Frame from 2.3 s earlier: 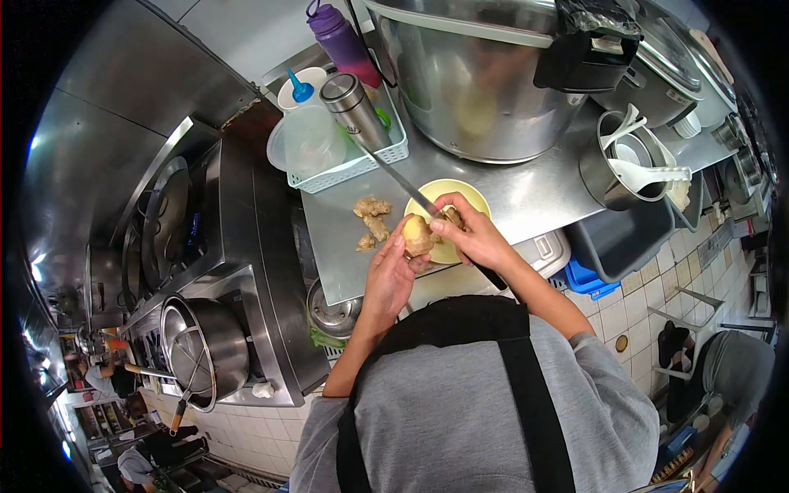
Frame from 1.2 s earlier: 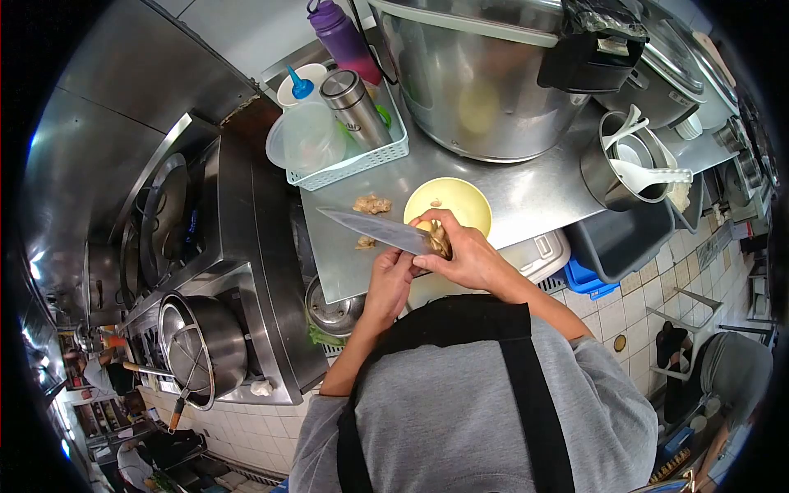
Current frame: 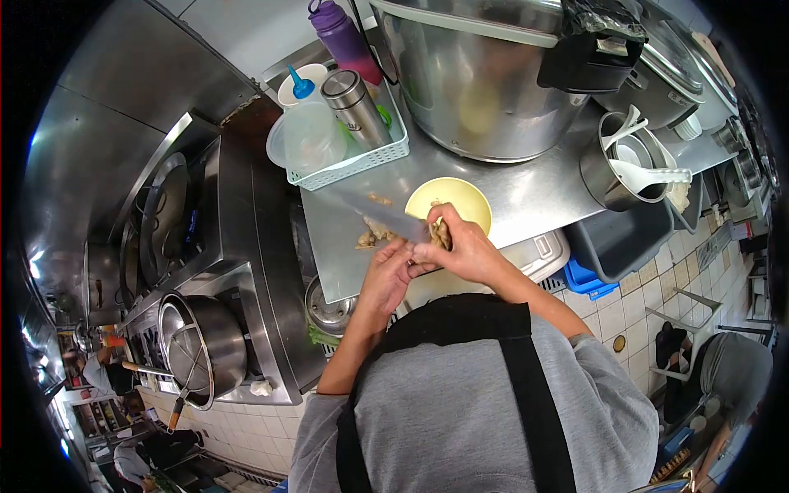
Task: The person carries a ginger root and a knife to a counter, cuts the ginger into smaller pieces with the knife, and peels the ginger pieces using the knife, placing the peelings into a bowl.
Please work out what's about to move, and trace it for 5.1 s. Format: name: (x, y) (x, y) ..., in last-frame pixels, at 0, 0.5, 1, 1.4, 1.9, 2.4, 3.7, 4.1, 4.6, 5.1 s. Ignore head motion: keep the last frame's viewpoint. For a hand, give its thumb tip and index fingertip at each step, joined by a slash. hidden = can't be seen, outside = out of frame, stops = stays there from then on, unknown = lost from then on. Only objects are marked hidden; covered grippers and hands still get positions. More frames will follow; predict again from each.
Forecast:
kitchen knife with black handle: (397, 222) (395, 227) (390, 229) (397, 212) (394, 226) (417, 194) (390, 230) (435, 201) (391, 224) (394, 225)
plump ginger piece: (417, 230) (411, 221) (414, 219) (415, 246) (417, 220) (417, 231) (414, 224) (418, 237) (415, 224) (416, 220)
left hand: (410, 246)/(422, 227) (399, 230)/(397, 208) (407, 236)/(402, 211) (414, 244)/(411, 218) (407, 237)/(404, 212) (409, 236)/(409, 210) (406, 237)/(405, 211) (408, 240)/(412, 216) (411, 238)/(405, 213) (402, 232)/(405, 211)
right hand: (419, 247)/(433, 219) (426, 260)/(430, 213) (423, 260)/(428, 206) (421, 242)/(433, 214) (422, 258)/(428, 208) (427, 227)/(438, 208) (418, 259)/(429, 216) (435, 212)/(441, 211) (417, 252)/(430, 214) (422, 257)/(431, 211)

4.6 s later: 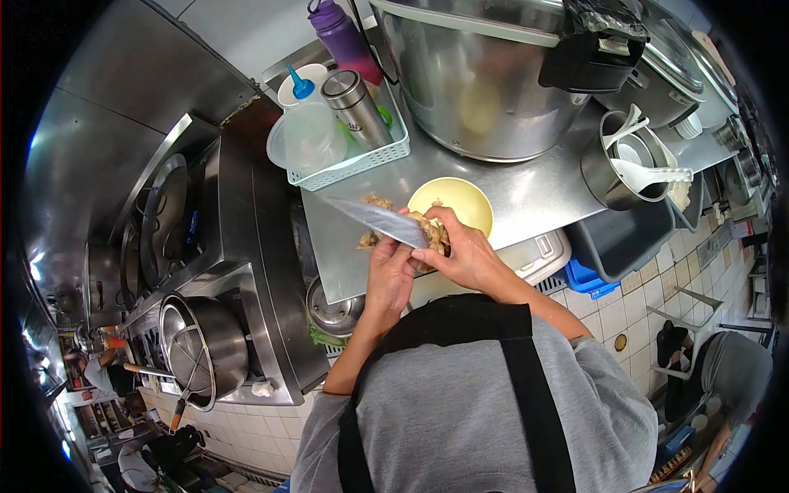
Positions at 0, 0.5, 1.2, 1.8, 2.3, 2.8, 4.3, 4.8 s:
kitchen knife with black handle: (392, 224) (395, 226) (400, 223) (423, 208) (392, 238) (426, 207) (397, 222) (404, 208)
plump ginger piece: (417, 224) (417, 221) (417, 222) (426, 241) (414, 226) (426, 242) (412, 229) (416, 239)
left hand: (412, 239)/(406, 213) (403, 232)/(406, 211) (402, 234)/(410, 222) (417, 243)/(424, 221) (402, 234)/(407, 215) (422, 247)/(421, 223) (414, 240)/(406, 216) (425, 245)/(415, 220)
right hand: (419, 253)/(432, 214) (424, 257)/(432, 212) (428, 252)/(430, 210) (431, 229)/(437, 215) (422, 266)/(431, 214) (430, 226)/(439, 222) (426, 255)/(431, 219) (427, 237)/(435, 227)

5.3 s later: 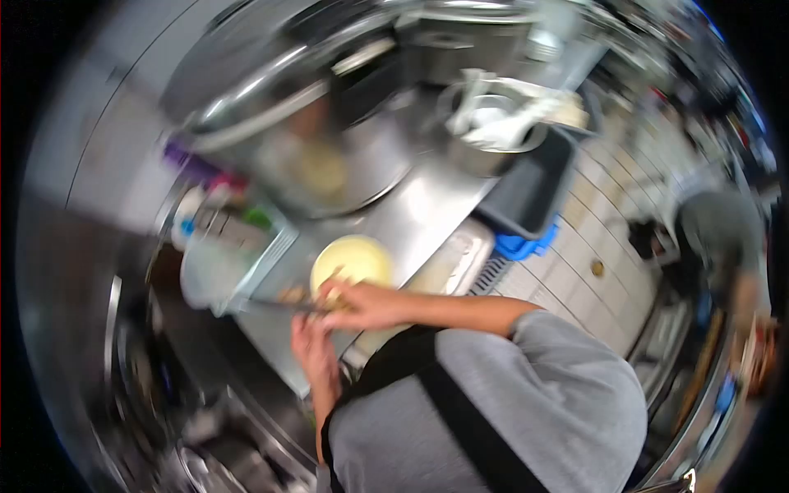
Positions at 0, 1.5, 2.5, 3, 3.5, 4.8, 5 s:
kitchen knife with black handle: (293, 307) (334, 284) (304, 336) (295, 321) (287, 329) (290, 307) (293, 317)
plump ginger piece: hidden (324, 325) (316, 314) (316, 308) (310, 311) (325, 319) (326, 315)
left hand: (321, 323)/(311, 306) (303, 324)/(322, 310) (314, 329)/(301, 309) (322, 322)/(304, 305) (314, 326)/(295, 311) (330, 320)/(320, 310) (320, 321)/(311, 308)
right hand: (326, 325)/(328, 300) (335, 288)/(349, 285) (340, 348)/(320, 310) (327, 336)/(318, 300) (322, 341)/(309, 305) (320, 323)/(326, 302) (325, 328)/(323, 303)

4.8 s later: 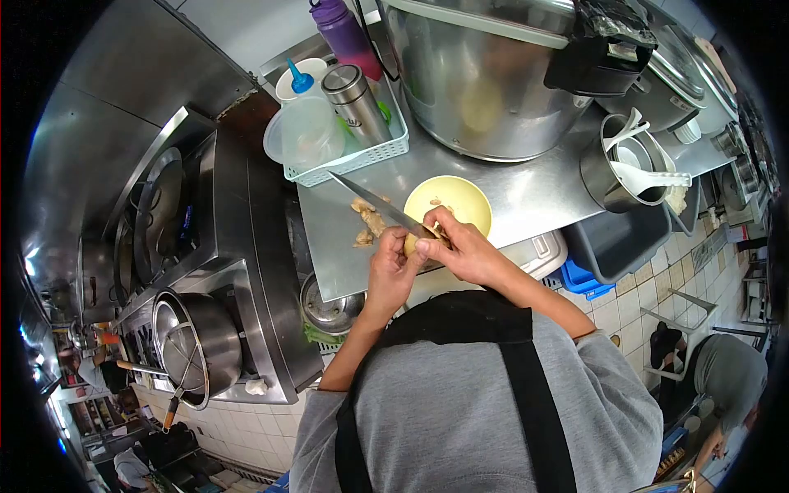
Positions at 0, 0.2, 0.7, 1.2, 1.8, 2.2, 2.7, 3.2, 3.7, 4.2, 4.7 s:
kitchen knife with black handle: (392, 213) (389, 224) (382, 230) (430, 208) (433, 197) (452, 184) (394, 235) (395, 236) (434, 206) (392, 234) (391, 220)
plump ginger piece: (412, 244) (415, 240) (410, 260) (367, 248) (336, 235) stops
small knobbly ginger piece: (364, 238) (364, 238) (364, 238) (364, 238) (364, 238) (377, 240) (398, 244) (412, 228) (423, 232) (411, 223) (408, 222)
left hand: (424, 248)/(416, 233) (412, 243)/(408, 225) (404, 249)/(419, 241) (351, 251)/(367, 231) (334, 232)/(330, 222) (364, 237)/(359, 227) (389, 233)/(393, 214) (405, 238)/(405, 218) (414, 237)/(415, 213) (403, 230)/(402, 209) (415, 237)/(414, 217)
right hand: (419, 246)/(430, 228) (419, 253)/(425, 227) (411, 253)/(425, 231) (445, 233)/(440, 212) (452, 225)/(455, 206) (463, 221)/(456, 208) (415, 268)/(418, 225) (418, 272)/(425, 223) (435, 217)/(438, 209) (418, 266)/(421, 216) (417, 253)/(424, 210)

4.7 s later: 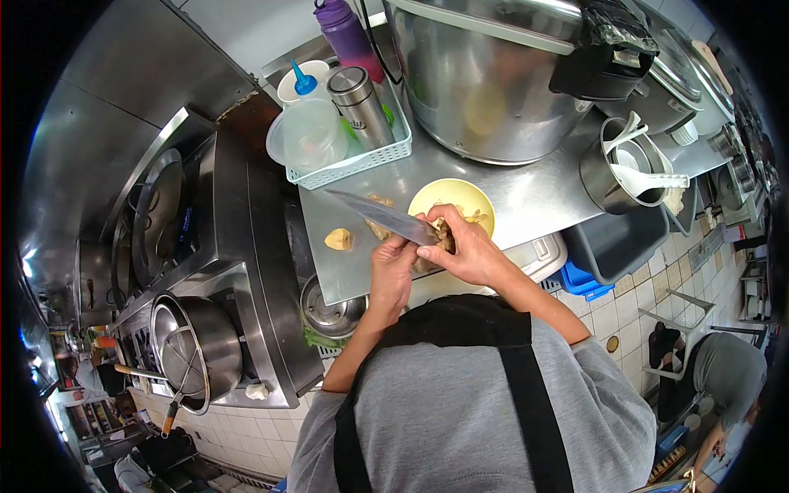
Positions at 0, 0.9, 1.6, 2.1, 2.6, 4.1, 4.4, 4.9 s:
kitchen knife with black handle: (397, 222) (391, 235) (389, 228) (391, 236) (416, 204) (385, 229) (399, 209) (385, 234)
small knobbly ginger piece: (414, 224) (410, 222) (415, 224) (417, 226) (427, 234) (409, 223) stops
left hand: (421, 239)/(419, 220) (402, 229)/(401, 208) (410, 236)/(409, 216) (412, 238)/(407, 218) (418, 240)/(420, 222) (401, 232)/(396, 215) (413, 235)/(407, 218) (400, 229)/(402, 210)
right hand: (424, 255)/(430, 212) (421, 264)/(425, 218) (415, 259)/(427, 221) (421, 264)/(424, 214) (427, 237)/(436, 219) (414, 262)/(420, 216) (416, 241)/(427, 210) (413, 262)/(417, 210)

